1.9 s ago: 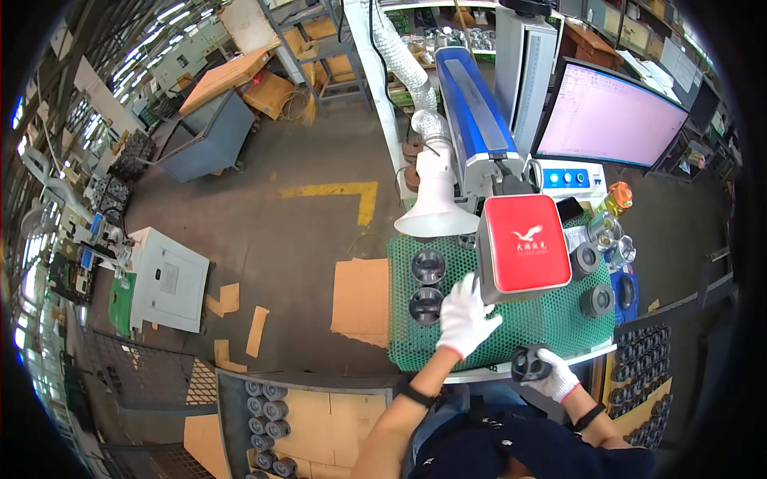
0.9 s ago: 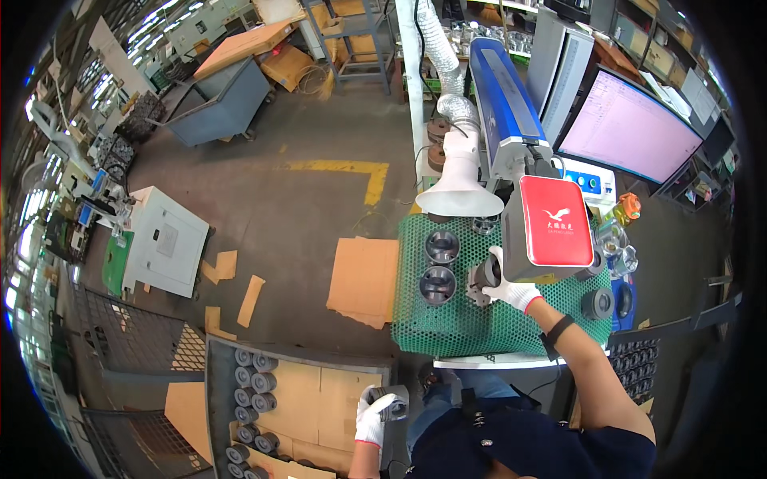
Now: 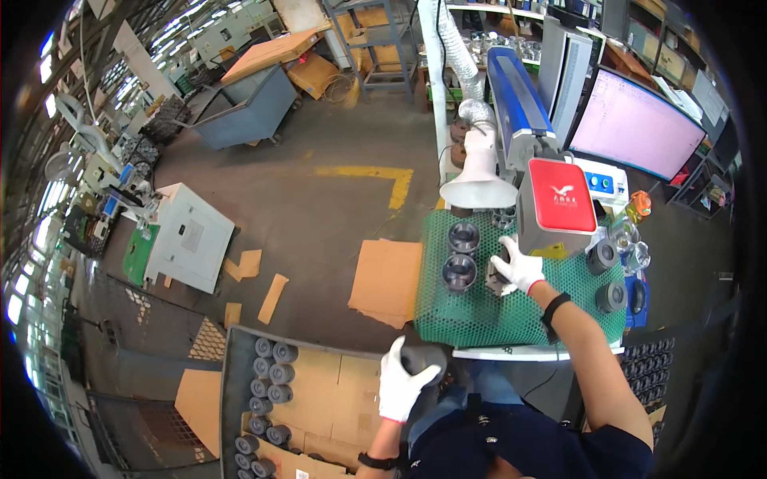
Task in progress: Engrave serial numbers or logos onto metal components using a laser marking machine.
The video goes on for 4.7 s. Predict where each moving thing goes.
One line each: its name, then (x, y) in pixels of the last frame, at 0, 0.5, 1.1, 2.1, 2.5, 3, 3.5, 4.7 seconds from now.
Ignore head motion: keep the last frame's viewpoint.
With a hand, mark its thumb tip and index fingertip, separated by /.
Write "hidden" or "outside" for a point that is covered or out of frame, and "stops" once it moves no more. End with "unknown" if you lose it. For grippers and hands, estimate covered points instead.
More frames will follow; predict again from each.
dark gray metal piston: (424, 363) (422, 366) (466, 376) (482, 303) stops
dark gray metal piston: (506, 260) (512, 262) (512, 262) (512, 262) (512, 262) (512, 262) (509, 263) (403, 383)
dark gray metal piston: (611, 297) (611, 297) (611, 297) (607, 296) (534, 336) (508, 332) (564, 324) (504, 267)
left hand: (437, 368)/(400, 339) (443, 370)/(409, 330) (450, 344)/(471, 359) (463, 344)/(466, 345) (501, 370)/(490, 346) (519, 348)/(502, 341) (519, 280)/(511, 256) (409, 385)/(386, 371)
right hand: (495, 262)/(505, 240) (508, 339)/(516, 311) (481, 369)/(476, 350) (596, 309)/(614, 280) (530, 339)/(534, 320) (517, 328)/(495, 319) (577, 312)/(563, 313) (496, 268)/(504, 241)

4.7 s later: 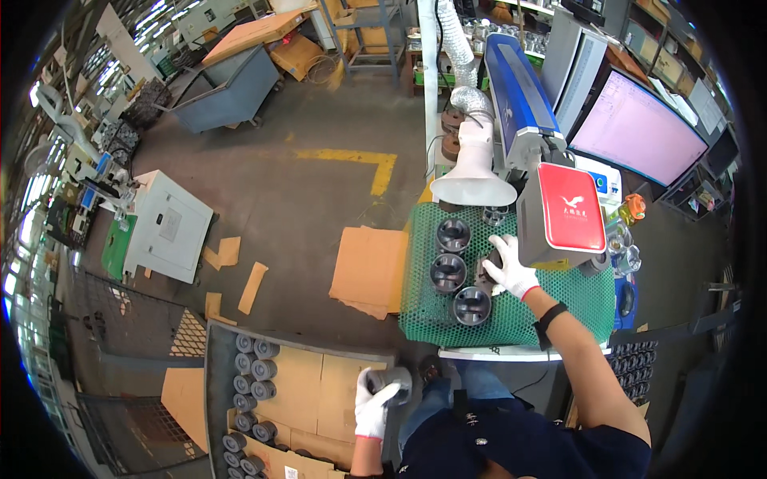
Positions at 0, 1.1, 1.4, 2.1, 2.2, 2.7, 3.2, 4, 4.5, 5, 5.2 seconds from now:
dark gray metal piston: (471, 305) (471, 305) (471, 305) (472, 304) (477, 308) (547, 364) outside outside (588, 462) (611, 435) (612, 438)
dark gray metal piston: (391, 386) (477, 368) (475, 351) (463, 345) (476, 351) (522, 398) outside outside (571, 468) (600, 437) (602, 440)
dark gray metal piston: (452, 235) (452, 235) (452, 235) (452, 235) (452, 235) (449, 235) (498, 300) (555, 386) (582, 389) (591, 415) (584, 430)
dark gray metal piston: (447, 272) (447, 272) (447, 272) (447, 272) (447, 272) (442, 276) (488, 339) (543, 418) (580, 418) (594, 440) (590, 450)
left hand: (396, 386)/(372, 370) (459, 348)/(488, 358) (453, 332)/(473, 334) (442, 324)/(462, 328) (436, 323)/(446, 331) (447, 263)/(459, 245) (447, 257)/(439, 246) (551, 410)/(558, 397) (583, 412)/(588, 399) (595, 433)/(599, 425) (590, 443)/(595, 436)
right hand: (488, 266)/(496, 238) (492, 357)/(486, 344) (485, 353)/(491, 346) (472, 335)/(470, 318) (479, 339)/(476, 322) (533, 388)/(536, 373) outside/(500, 478) outside (584, 467)/(589, 463) (610, 437)/(616, 433) (611, 439)/(617, 435)

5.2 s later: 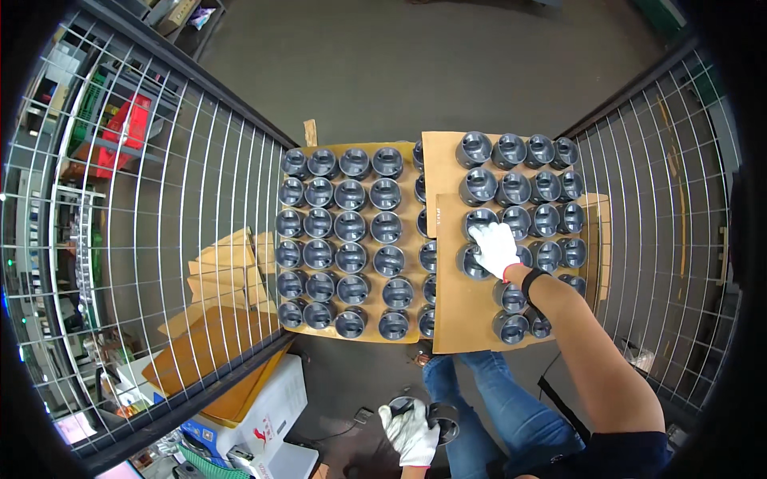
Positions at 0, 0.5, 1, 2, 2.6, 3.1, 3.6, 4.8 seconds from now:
dark gray metal piston: (476, 261) (474, 262) (474, 260) (475, 257) (455, 283) (455, 283) hidden hidden
dark gray metal piston: (405, 411) (461, 328) (468, 297) (469, 300) (469, 300) hidden hidden hidden
dark gray metal piston: (441, 423) (473, 358) (477, 331) (472, 331) hidden hidden hidden hidden
left hand: (428, 417)/(418, 407) (466, 340)/(469, 323) (476, 318)/(477, 304) (478, 345)/(477, 342) (493, 436)/(481, 431) (542, 457)/(543, 453) (498, 458)/(496, 452) outside
right hand: (479, 252)/(474, 234) (487, 282)/(483, 266) (471, 283)/(466, 267) (477, 278)/(471, 269) (485, 416)/(475, 410) (489, 436)/(483, 426) (456, 380)/(452, 373) outside

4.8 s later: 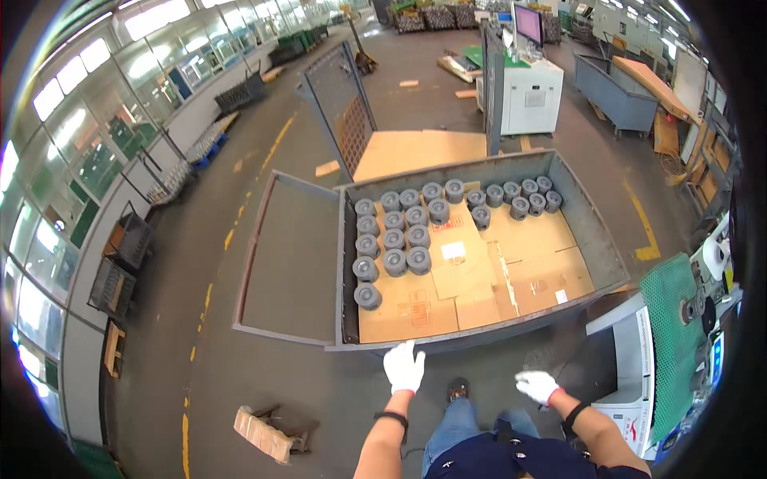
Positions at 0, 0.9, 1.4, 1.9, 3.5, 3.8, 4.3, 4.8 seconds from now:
gray metal piston: (418, 259) (419, 263) (519, 263) (571, 283) hidden (565, 260) stops
gray metal piston: (454, 189) (454, 189) (454, 189) (454, 189) (454, 189) (457, 191) (502, 246) (511, 226)
right hand: (517, 388)/(517, 380) (427, 284)/(427, 273) (519, 282)/(523, 277) (562, 294)/(571, 291) (492, 240)/(493, 229) (454, 209)/(461, 201) (510, 264)/(513, 261) (502, 248)/(506, 244)

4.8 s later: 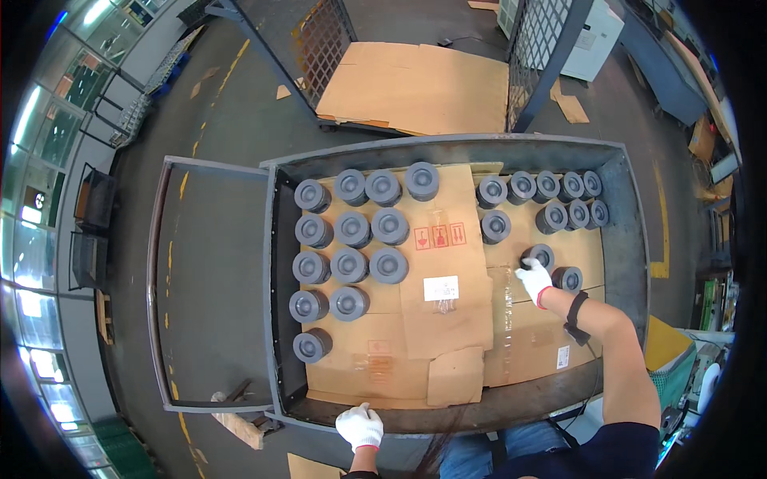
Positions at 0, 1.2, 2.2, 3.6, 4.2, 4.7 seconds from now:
gray metal piston: (421, 181) (534, 319) hidden hidden (540, 325) (540, 325)
gray metal piston: (388, 265) (388, 265) (409, 284) (505, 276) stops
gray metal piston: (389, 225) (389, 225) (389, 225) (393, 224) (498, 366) (537, 361)
right hand: (516, 272)/(522, 262) (535, 332)/(543, 323) (416, 303)/(424, 284) (394, 244)/(403, 223) (505, 382)/(510, 367) (548, 370)/(544, 361)

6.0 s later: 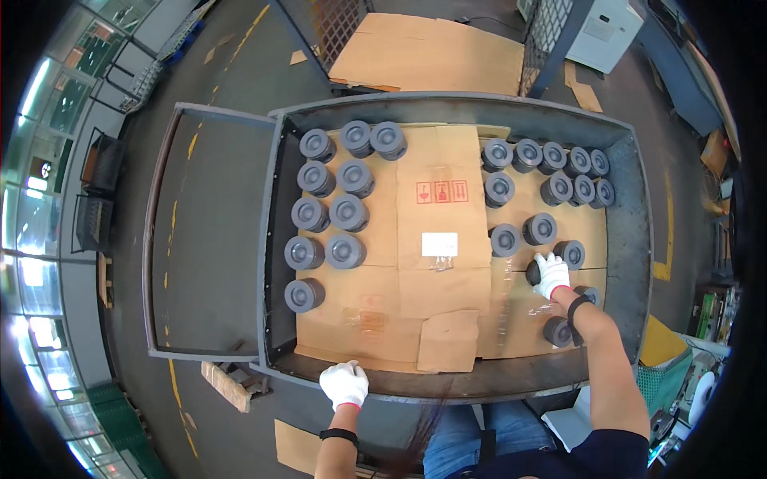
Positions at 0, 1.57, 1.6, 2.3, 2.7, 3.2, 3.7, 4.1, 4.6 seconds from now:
gray metal piston: (344, 250) (454, 332) (463, 335) (523, 310) (534, 309) (534, 309) (534, 309) (534, 309) hidden
gray metal piston: (303, 295) (303, 295) (306, 293) (352, 316) (512, 351) (513, 342) (506, 337) (499, 333) hidden
gray metal piston: (348, 212) (348, 212) (348, 212) (348, 212) (348, 212) (348, 212) (348, 212) (360, 230) (487, 404)
left hand: (357, 366)/(355, 365) (318, 309)/(327, 316) (314, 298)/(325, 309) (339, 332)/(340, 327) (501, 354)/(493, 337) (504, 347)/(497, 333) (311, 270)/(315, 273) (314, 261)/(323, 273) (314, 264)/(323, 261)
right hand: (536, 289)/(539, 256) (466, 329)/(460, 304) (479, 333)/(476, 309) (529, 314)/(534, 314) (541, 326)/(554, 309) (524, 350)/(525, 332) (372, 255)/(371, 223) (362, 254)/(370, 242) (463, 418)/(477, 399)

